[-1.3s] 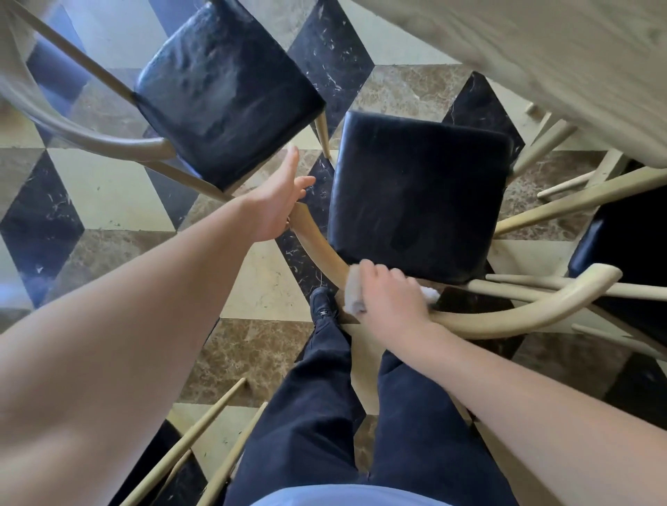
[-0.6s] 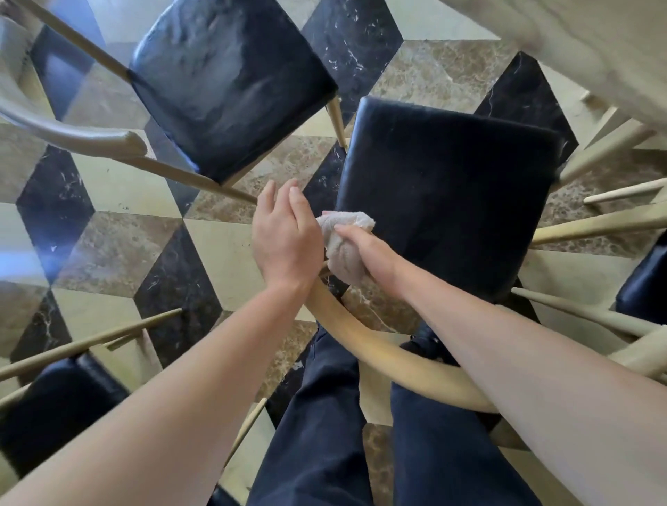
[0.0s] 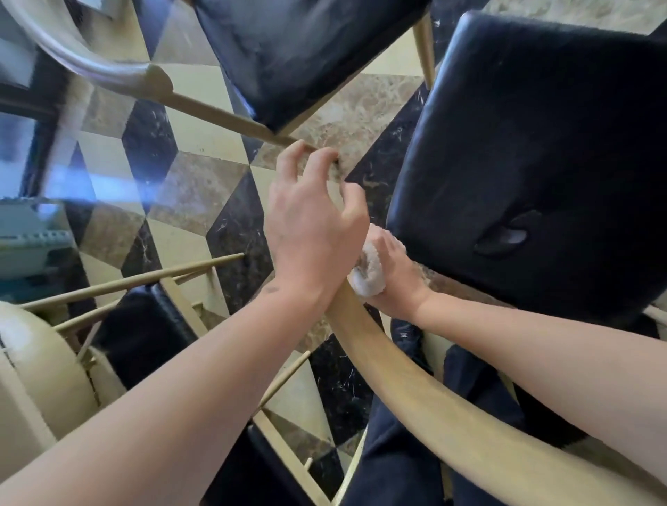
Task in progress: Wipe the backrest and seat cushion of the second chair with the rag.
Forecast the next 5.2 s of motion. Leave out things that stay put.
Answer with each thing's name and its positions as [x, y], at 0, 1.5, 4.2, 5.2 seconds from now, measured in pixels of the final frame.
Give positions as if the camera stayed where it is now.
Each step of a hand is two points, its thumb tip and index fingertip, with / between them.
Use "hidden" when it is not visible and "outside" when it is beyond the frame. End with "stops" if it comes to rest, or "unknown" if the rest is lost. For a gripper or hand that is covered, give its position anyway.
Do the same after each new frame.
light grey rag: [368, 267] [560, 265] [644, 389] [467, 49]
left hand: [345, 177]/[334, 147] [348, 179]/[340, 166] outside/[659, 466] [466, 191]/[480, 149]
right hand: [346, 271]/[351, 253] [611, 295]/[556, 277] outside/[630, 380] [447, 88]/[454, 46]

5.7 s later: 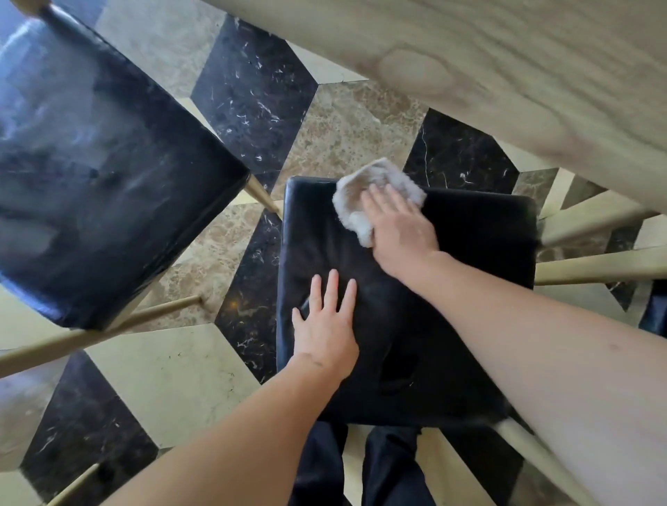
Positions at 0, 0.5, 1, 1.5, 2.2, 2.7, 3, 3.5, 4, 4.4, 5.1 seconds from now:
light grey rag: [375, 196] [519, 251] [390, 191] [319, 297] [367, 433] [355, 332] [427, 207] [398, 299] [477, 340] [484, 378] [413, 422]
left hand: [341, 330]/[349, 277] [350, 312]/[349, 278] [292, 205]/[307, 209] [312, 234]/[317, 214] [333, 268]/[335, 233] [328, 269]/[332, 235] [329, 269]/[333, 235] [328, 270]/[332, 236] [331, 270]/[333, 236] [345, 289]/[351, 254] [363, 306]/[360, 272]
right hand: [375, 225]/[368, 184] [502, 286]/[522, 248] [371, 218]/[384, 180] [314, 344]/[305, 291] [395, 475]/[381, 444] [378, 338]/[353, 325] [454, 243]/[431, 204] [428, 321]/[399, 293] [512, 372]/[475, 334] [519, 396]/[478, 373] [440, 437]/[411, 431]

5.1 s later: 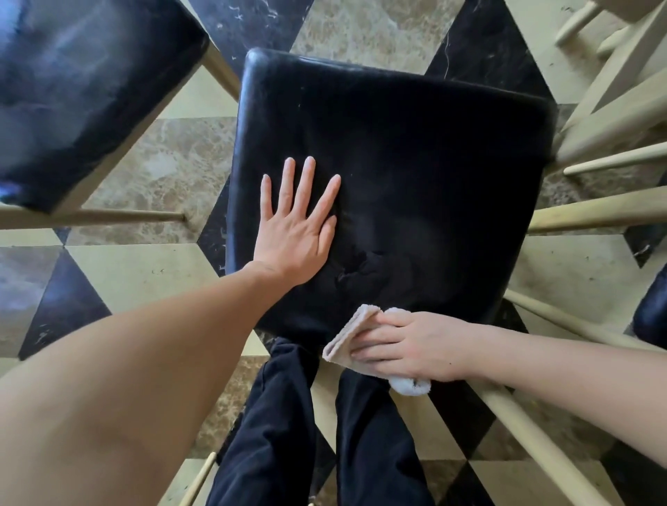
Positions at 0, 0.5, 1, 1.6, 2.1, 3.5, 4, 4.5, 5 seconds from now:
light grey rag: [370, 347] [431, 161] [345, 295] [420, 90] [433, 350] [531, 260] [358, 89] [382, 234] [367, 283]
left hand: [329, 216]/[331, 176] [328, 214]/[330, 175] [305, 211]/[321, 176] [318, 201]/[319, 166] [320, 209]/[313, 169] [323, 214]/[314, 173] [328, 215]/[319, 172] [312, 241]/[317, 185] [330, 319]/[352, 233]
right hand: [396, 365]/[368, 357] [456, 195]/[433, 160] [371, 320]/[345, 303] [445, 131]/[420, 76] [468, 363]/[431, 351] [565, 272]/[553, 272] [339, 139]/[340, 88] [375, 294]/[375, 225] [373, 332]/[357, 319]

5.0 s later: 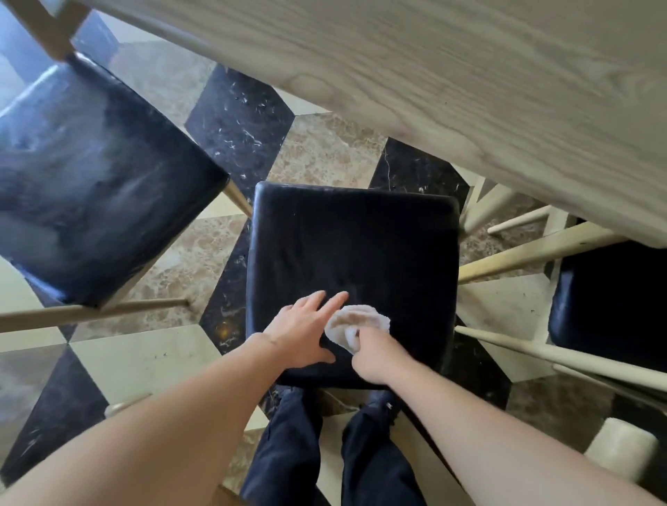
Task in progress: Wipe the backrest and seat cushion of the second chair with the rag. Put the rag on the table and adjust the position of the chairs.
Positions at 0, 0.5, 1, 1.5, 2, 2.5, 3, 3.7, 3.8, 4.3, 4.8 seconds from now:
light grey rag: [355, 326] [371, 308] [239, 74] outside outside stops
wooden chair with black seat: [96, 183] [96, 183] [96, 183] [96, 183] [96, 183] [96, 183] [99, 191] [114, 185] [113, 184] [124, 193] [137, 166]
left hand: [333, 356]/[340, 292] [325, 314]/[292, 297] outside outside [147, 56]/outside outside outside outside outside outside outside
right hand: [365, 360]/[352, 353] [389, 330]/[383, 274] [281, 22]/[279, 13] outside [212, 37]/[204, 22] outside outside outside outside outside outside

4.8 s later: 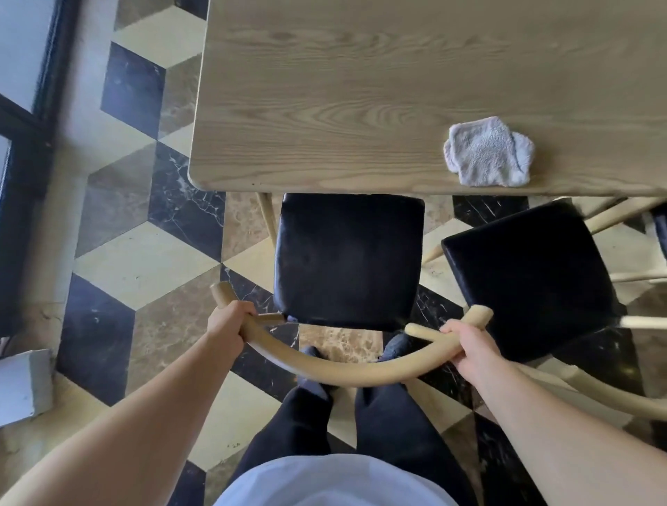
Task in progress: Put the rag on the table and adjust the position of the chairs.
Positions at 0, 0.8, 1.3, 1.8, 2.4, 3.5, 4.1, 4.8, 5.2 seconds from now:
wooden chair with black seat: [534, 280] [534, 280] [534, 280] [534, 280] [534, 280] [528, 281] [514, 281] [506, 259] [503, 251]
wooden chair with black seat: [349, 262] [349, 234] [352, 237] [352, 234] [367, 233] stops
left hand: [252, 314]/[242, 310] [272, 253]/[259, 255] [274, 261]/[263, 261] [277, 245]/[263, 247] [361, 273]/[329, 298] [613, 384]/[578, 397] [598, 377]/[592, 382] [550, 305]/[540, 303] [533, 276]/[520, 273]
right hand: [440, 328]/[453, 328] [445, 254]/[457, 252] [446, 260]/[457, 256] [445, 244]/[458, 242] [507, 292]/[501, 297] outside outside outside outside

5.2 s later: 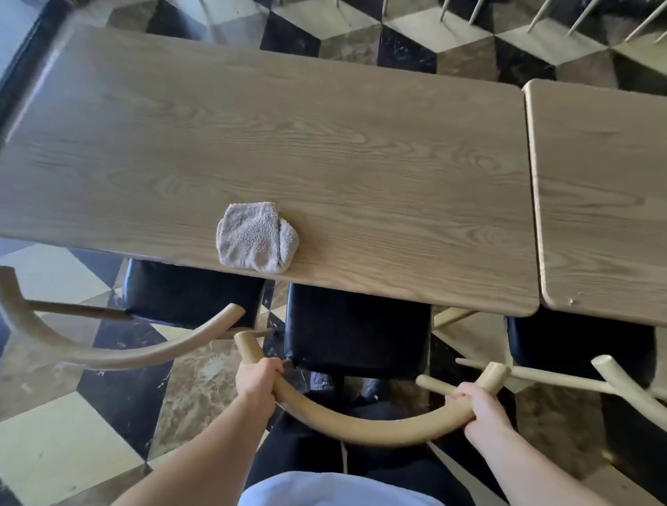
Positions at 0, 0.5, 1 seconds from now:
left hand: [278, 369]/[269, 364] [285, 345]/[275, 331] [290, 344]/[276, 344]
right hand: [451, 391]/[457, 392] [451, 367]/[457, 368] [453, 366]/[462, 363]

